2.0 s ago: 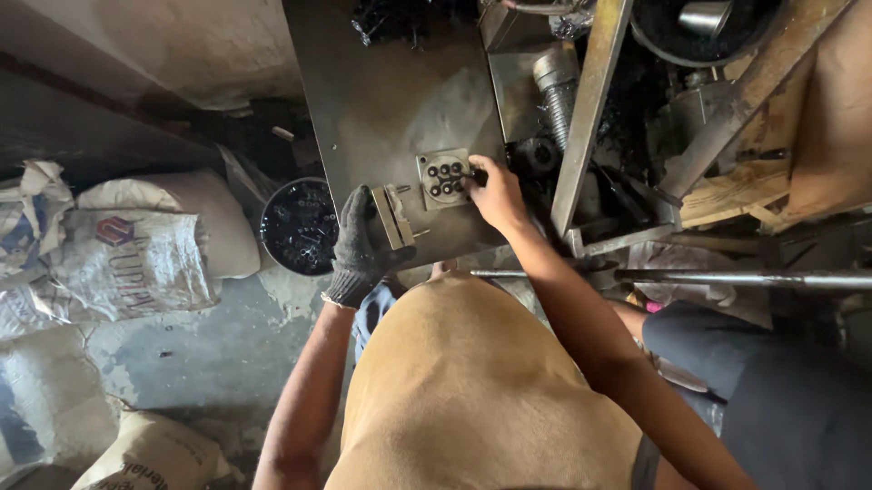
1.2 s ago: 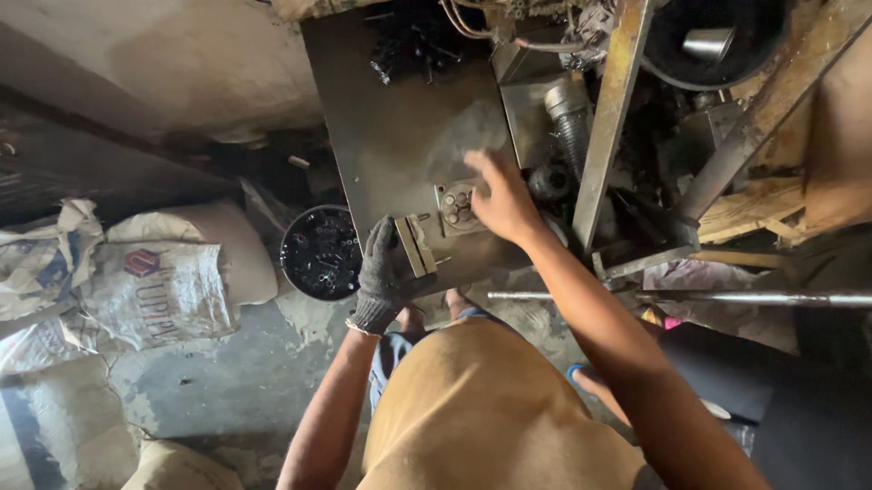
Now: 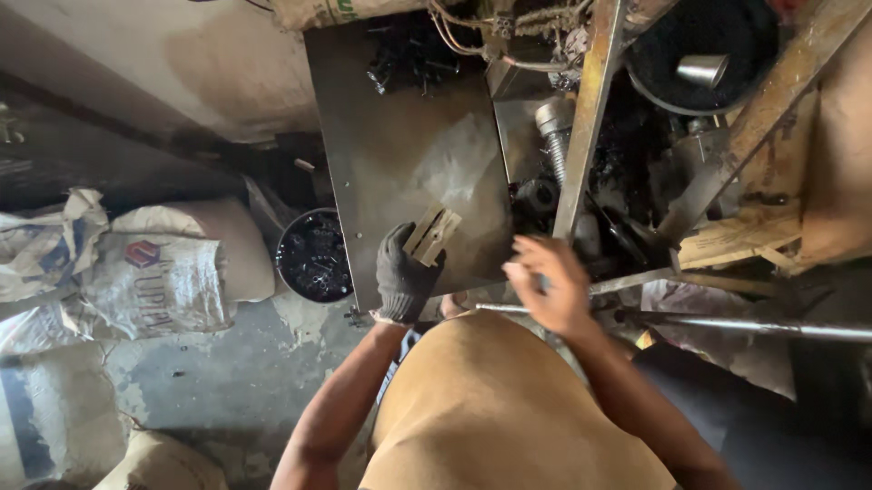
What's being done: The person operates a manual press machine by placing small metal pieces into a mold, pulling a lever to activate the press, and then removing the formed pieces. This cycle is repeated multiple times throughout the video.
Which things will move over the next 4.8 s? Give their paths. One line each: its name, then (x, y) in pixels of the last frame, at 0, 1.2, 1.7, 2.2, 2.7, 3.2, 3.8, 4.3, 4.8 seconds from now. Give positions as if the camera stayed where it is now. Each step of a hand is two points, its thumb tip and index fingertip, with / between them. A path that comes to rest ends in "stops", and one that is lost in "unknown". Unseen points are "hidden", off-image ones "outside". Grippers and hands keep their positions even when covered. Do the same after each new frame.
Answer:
metal mold half with guide pins: (426, 233) (529, 97) hidden hidden hidden hidden hidden hidden hidden
metal mold plate with round cavities: (439, 240) (530, 106) hidden hidden hidden hidden hidden hidden hidden
long steel clamp screw handle: (623, 317) (623, 317) (623, 317) (614, 301) (550, 297) (584, 291) (585, 313) (537, 305) (553, 299)
left hand: (442, 252)/(411, 221) (520, 109)/(512, 100) (538, 103)/(526, 95) (299, 185)/(298, 181) (412, 256)/(408, 240) (427, 269)/(432, 251) (496, 335)/(480, 327) (439, 338)/(428, 337) (483, 329)/(471, 321)
right hand: (514, 267)/(521, 240) (609, 227)/(614, 221) (618, 220)/(619, 217) (719, 314)/(729, 300) (566, 303)/(567, 299) (739, 310)/(743, 291) (823, 262)/(841, 252) (719, 253)/(704, 250) (730, 247)/(712, 237)

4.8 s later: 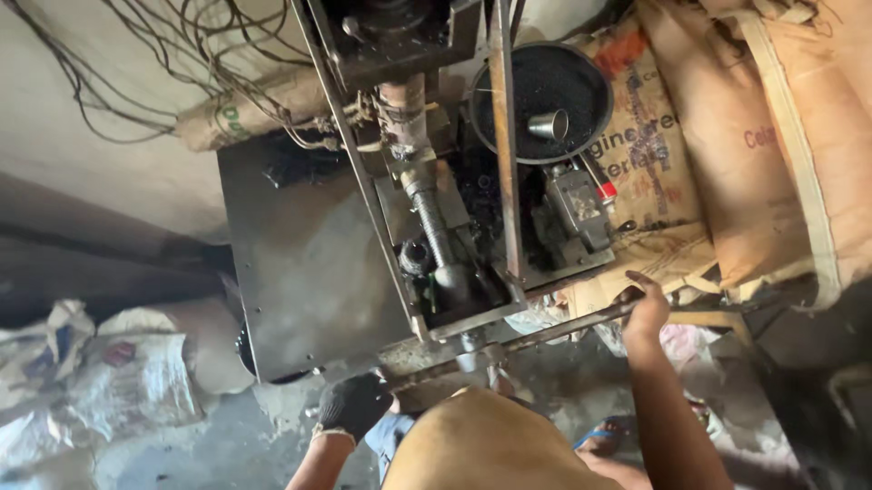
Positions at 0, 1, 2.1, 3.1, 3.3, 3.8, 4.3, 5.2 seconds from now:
small metal switch lever: (593, 170) (586, 181) (588, 187) (585, 186) (585, 185) (593, 181) (605, 181) (619, 210)
left hand: (389, 396)/(381, 388) (394, 397)/(388, 395) (412, 404)/(398, 408) (416, 403)/(400, 407) (416, 405)/(401, 406) (417, 403)/(403, 405) (413, 395)/(403, 397) (413, 384)/(402, 382)
right hand: (648, 283)/(630, 275) (577, 186)/(576, 177) (584, 191)/(579, 183) (583, 188)/(577, 181) (584, 187)/(579, 180) (595, 183)/(589, 174) (618, 174)/(610, 159) (618, 223)/(614, 213)

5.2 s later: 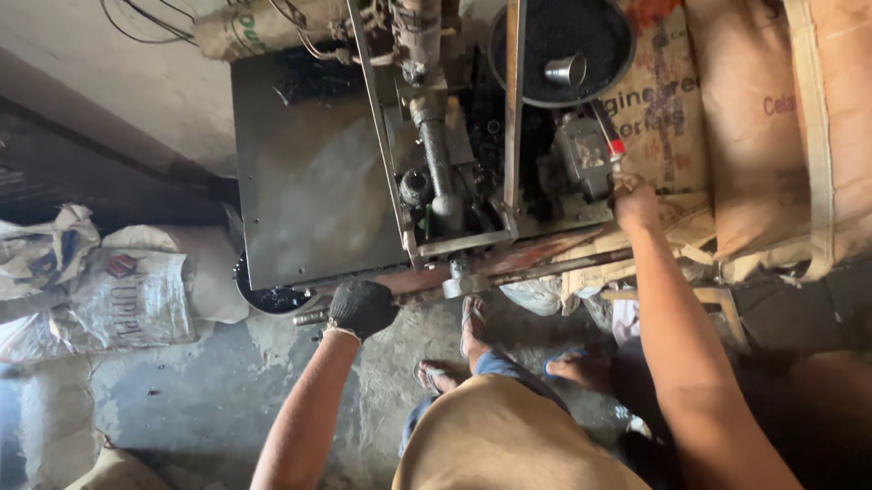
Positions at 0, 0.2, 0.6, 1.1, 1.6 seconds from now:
long steel clamp screw handle: (463, 284) (462, 290) (468, 294) stops
small metal switch lever: (620, 177) (614, 195) (620, 195) (621, 199) (625, 182)
left hand: (394, 307)/(383, 305) (397, 307)/(381, 309) (370, 317)/(355, 318) (373, 321)/(361, 321) (367, 315)/(355, 314)
right hand: (617, 185)/(614, 177) (614, 189)/(619, 186) (626, 199)/(617, 196) (626, 200)/(617, 196) (625, 189)/(623, 180)

